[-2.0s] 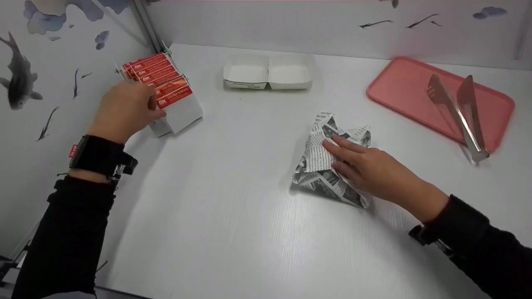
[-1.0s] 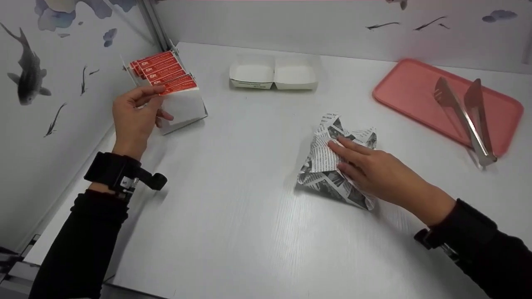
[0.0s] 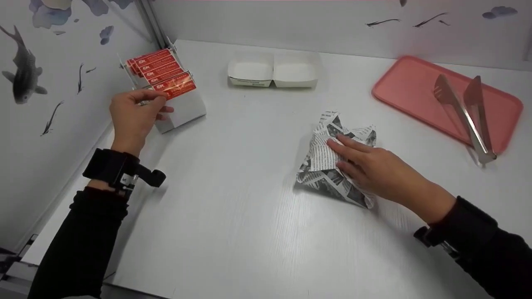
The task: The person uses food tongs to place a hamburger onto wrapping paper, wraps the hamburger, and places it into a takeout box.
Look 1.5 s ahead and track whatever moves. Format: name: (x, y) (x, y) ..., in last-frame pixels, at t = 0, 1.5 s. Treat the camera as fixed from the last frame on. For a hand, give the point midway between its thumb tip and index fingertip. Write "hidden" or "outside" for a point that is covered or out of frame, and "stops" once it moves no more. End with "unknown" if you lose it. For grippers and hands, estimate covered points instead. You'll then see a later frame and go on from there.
left hand: (172, 97) (180, 87)

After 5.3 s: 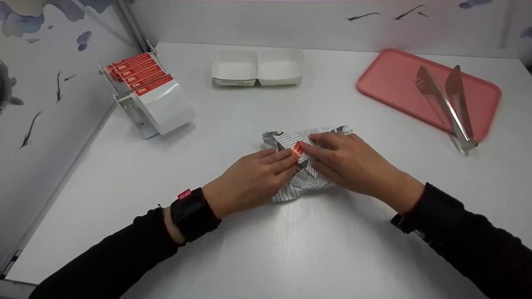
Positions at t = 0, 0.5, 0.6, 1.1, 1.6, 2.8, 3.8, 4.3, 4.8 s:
hamburger wrapped in newsprint paper: (306, 162) (305, 161) (305, 161) (302, 163) (295, 170) (301, 169) (296, 168) (287, 172) (287, 158)
white clamshell takeout box: (257, 69) (257, 69) (257, 69) (257, 69) (258, 67) (324, 97) (346, 112) (355, 126) (352, 136)
red label sticker: (295, 152) (293, 156) (293, 156) (290, 157) (284, 160) (283, 158) hidden hidden hidden
left hand: (294, 170) (287, 184) (285, 186) (275, 133) (285, 87) (311, 119) (305, 184) (291, 177) (293, 162)
right hand: (310, 156) (310, 157) (310, 157) (310, 157) (308, 162) (336, 135) (357, 160) (360, 177) (355, 191)

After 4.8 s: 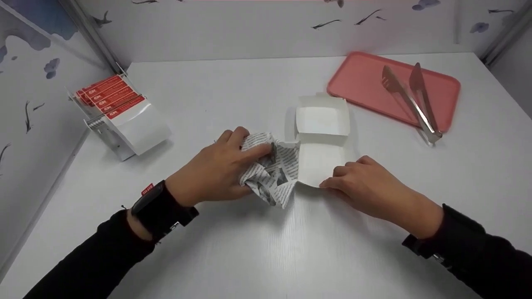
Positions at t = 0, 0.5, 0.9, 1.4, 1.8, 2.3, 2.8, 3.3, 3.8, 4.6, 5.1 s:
hamburger wrapped in newsprint paper: (262, 167) (334, 153) (329, 156) (325, 144) (319, 139) (318, 160) (319, 163) (318, 162) (314, 165) (319, 166) (321, 166)
left hand: (269, 169) (342, 159) (343, 167) (350, 150) (346, 147) (341, 170) (343, 169) (344, 169) (298, 172) (306, 189) (307, 192)
right hand: (332, 191) (329, 191) (339, 202) (347, 143) (340, 136) (336, 168) (337, 163) (334, 154) (332, 156) (329, 161) (331, 162)

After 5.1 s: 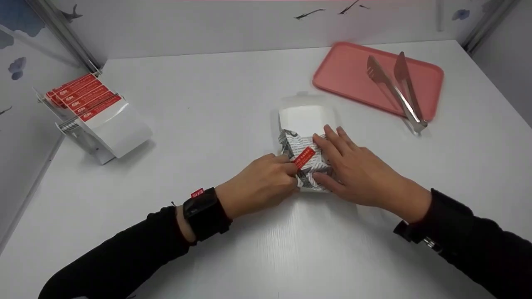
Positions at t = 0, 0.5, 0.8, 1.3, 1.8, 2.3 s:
hamburger wrapped in newsprint paper: (308, 160) (317, 162) (318, 163) (318, 164) stops
white clamshell takeout box: (308, 140) (322, 144) stops
left hand: (296, 188) (294, 188) (296, 170) (302, 145) (301, 150) (299, 151)
right hand: (318, 156) (305, 162) (307, 163) stops

